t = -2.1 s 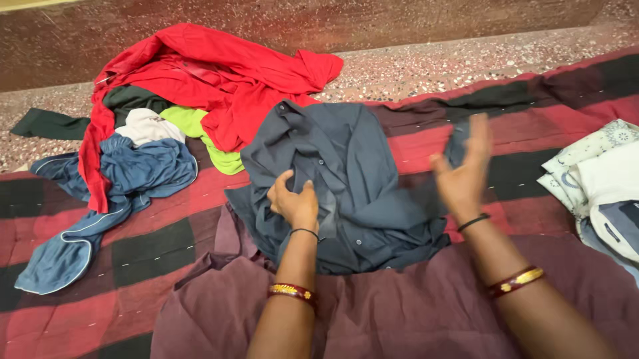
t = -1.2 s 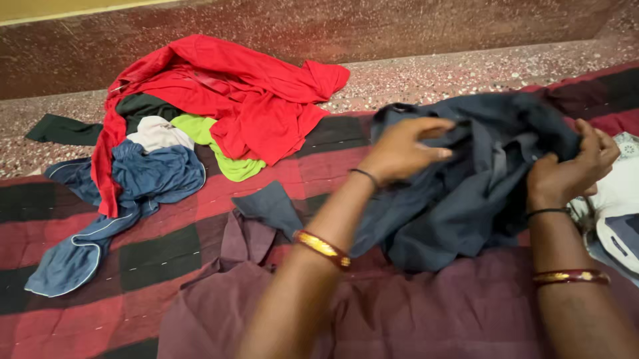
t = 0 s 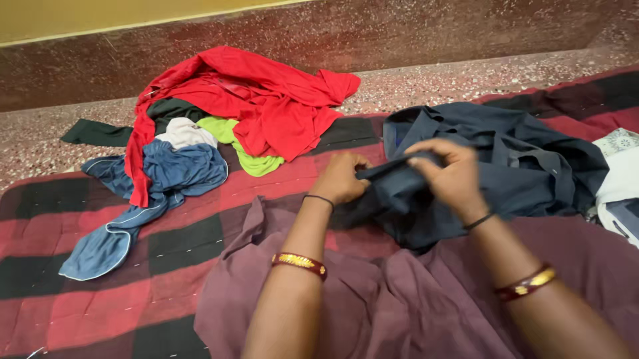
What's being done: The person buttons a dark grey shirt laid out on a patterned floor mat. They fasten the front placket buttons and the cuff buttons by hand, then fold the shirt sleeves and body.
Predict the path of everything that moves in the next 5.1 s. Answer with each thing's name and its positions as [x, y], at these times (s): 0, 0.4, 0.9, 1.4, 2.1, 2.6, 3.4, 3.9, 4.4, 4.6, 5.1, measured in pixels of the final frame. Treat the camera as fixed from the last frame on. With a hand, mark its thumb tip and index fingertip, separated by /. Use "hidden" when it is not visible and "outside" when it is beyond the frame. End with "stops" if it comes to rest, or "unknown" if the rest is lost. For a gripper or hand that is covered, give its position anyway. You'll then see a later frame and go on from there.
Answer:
dark grey button-up shirt: [484, 175] [475, 171] [474, 168] [478, 171] [470, 170] [470, 170] [478, 162] stops
left hand: [367, 185]/[367, 173] [364, 188]/[357, 179] [337, 198]/[330, 184] [344, 207]/[340, 201] [360, 224]/[363, 215] [359, 214]/[362, 211] [376, 185]/[358, 172] [383, 184]/[374, 184] [374, 190]/[370, 187] stops
right hand: [412, 161]/[411, 153] [472, 137]/[479, 127] [432, 211]/[433, 204] [411, 197]/[410, 187] [386, 211]/[386, 192] [377, 206]/[376, 202] [391, 181]/[393, 172] [387, 186]/[390, 181] [383, 188]/[385, 184] [386, 184]/[391, 180] [384, 183]/[389, 178]

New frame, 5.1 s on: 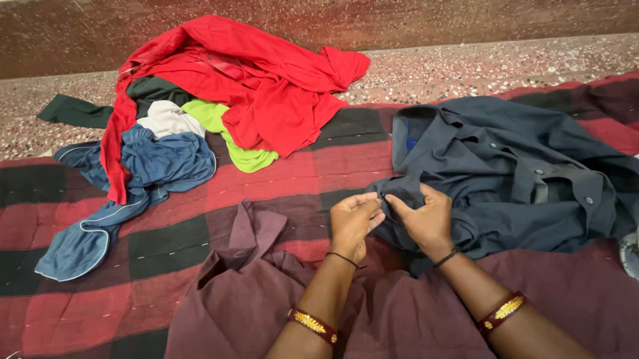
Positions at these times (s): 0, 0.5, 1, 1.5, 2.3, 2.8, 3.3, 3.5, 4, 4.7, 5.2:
left hand: [374, 200]/[376, 195] [377, 201]/[379, 195] [374, 198]/[377, 192] [387, 210]/[389, 193] [396, 214]/[401, 189] [389, 197]/[387, 193] [384, 199]/[380, 192] [385, 200]/[380, 195] [384, 200]/[379, 192] [371, 188]/[380, 189] [350, 184]/[345, 172]
right hand: [389, 194]/[395, 188] [389, 196]/[396, 188] [390, 195]/[393, 185] [394, 191]/[397, 186] [408, 188]/[404, 189] [401, 191]/[399, 189] [392, 197]/[394, 193] [389, 200]/[387, 197] [394, 195]/[392, 193] [392, 198]/[391, 195] [383, 237]/[387, 216]

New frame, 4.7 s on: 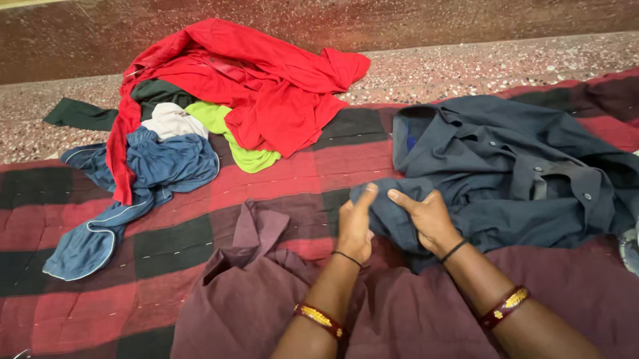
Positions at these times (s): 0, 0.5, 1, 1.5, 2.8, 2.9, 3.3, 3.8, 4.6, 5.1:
left hand: [370, 186]/[379, 187] [350, 183]/[344, 171] [380, 201]/[373, 184] [372, 201]/[376, 185] [384, 202]/[384, 193] [384, 202]/[385, 194] [382, 198]/[386, 190] [384, 201]/[387, 192] [377, 194]/[372, 181] [377, 195]/[369, 182]
right hand: [391, 196]/[390, 193] [383, 235]/[387, 214] [396, 191]/[393, 176] [393, 196]/[393, 185] [394, 194]/[395, 187] [393, 194]/[394, 187] [396, 191]/[396, 186] [396, 192]/[396, 187] [386, 201]/[385, 187] [388, 198]/[389, 190]

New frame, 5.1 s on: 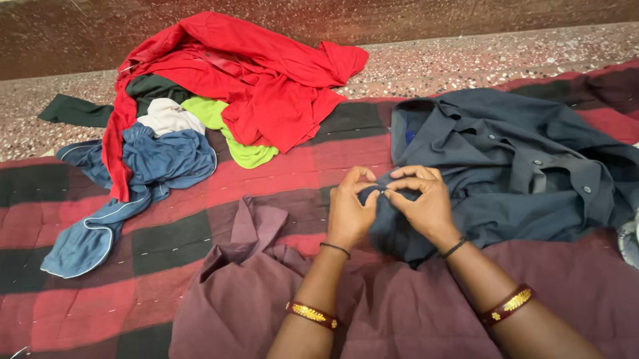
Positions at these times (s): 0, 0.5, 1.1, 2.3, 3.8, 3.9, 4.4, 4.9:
left hand: [377, 192]/[369, 179] [371, 190]/[362, 175] [376, 193]/[365, 170] [371, 192]/[362, 175] [374, 191]/[362, 176] [374, 191]/[358, 173] [376, 195]/[350, 166] [338, 177]/[305, 154]
right hand: [388, 195]/[389, 188] [386, 197]/[388, 189] [391, 194]/[387, 189] [386, 197]/[383, 193] [382, 196]/[384, 180] [383, 195]/[382, 178] [386, 196]/[383, 181] [401, 185]/[403, 174]

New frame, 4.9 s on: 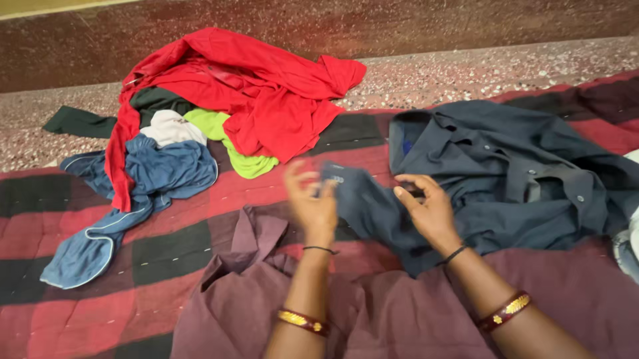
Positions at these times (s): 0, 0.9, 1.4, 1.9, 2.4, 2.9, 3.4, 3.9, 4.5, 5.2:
dark grey button-up shirt: [494, 182] [480, 185] [465, 191] [464, 191] [463, 193] [454, 198] [449, 198] [460, 202] [436, 200] [438, 118]
left hand: [335, 184]/[302, 160] [360, 198]/[347, 192] [361, 221]/[347, 175] [398, 244]/[390, 203] [391, 220]/[385, 221] [328, 177]/[341, 181] [357, 196]/[358, 187] [388, 241]/[380, 236] [290, 144]/[297, 151] [251, 79]/[246, 57]
right hand: [396, 191]/[398, 180] [389, 215]/[378, 209] [379, 216]/[374, 218] [394, 199]/[394, 178] [403, 201]/[408, 170] [370, 241]/[356, 210] [370, 242]/[365, 223] [423, 187]/[395, 159] [440, 180]/[453, 158] [522, 92]/[538, 62]

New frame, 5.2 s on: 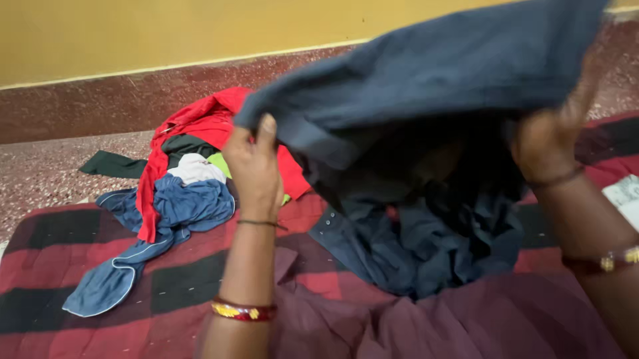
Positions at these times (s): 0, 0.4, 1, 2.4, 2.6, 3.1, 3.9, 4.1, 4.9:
dark grey button-up shirt: [419, 150] [416, 212] [415, 209] [382, 209] [399, 217] [375, 216] [333, 235] [327, 235] [325, 235]
left hand: [272, 119]/[268, 103] [313, 212]/[314, 202] [308, 204]/[309, 201] [213, 171]/[184, 149] [352, 226]/[340, 185] [270, 179]/[280, 175] [214, 233]/[175, 204] [229, 213]/[190, 183] [294, 221]/[272, 186]
right hand: [488, 130]/[498, 108] [464, 271]/[450, 259] [461, 275]/[442, 252] [423, 229]/[424, 223] [399, 213]/[385, 201] [385, 234]/[410, 223] [421, 224]/[414, 205] [410, 227]/[404, 211] [540, 258]/[537, 260]

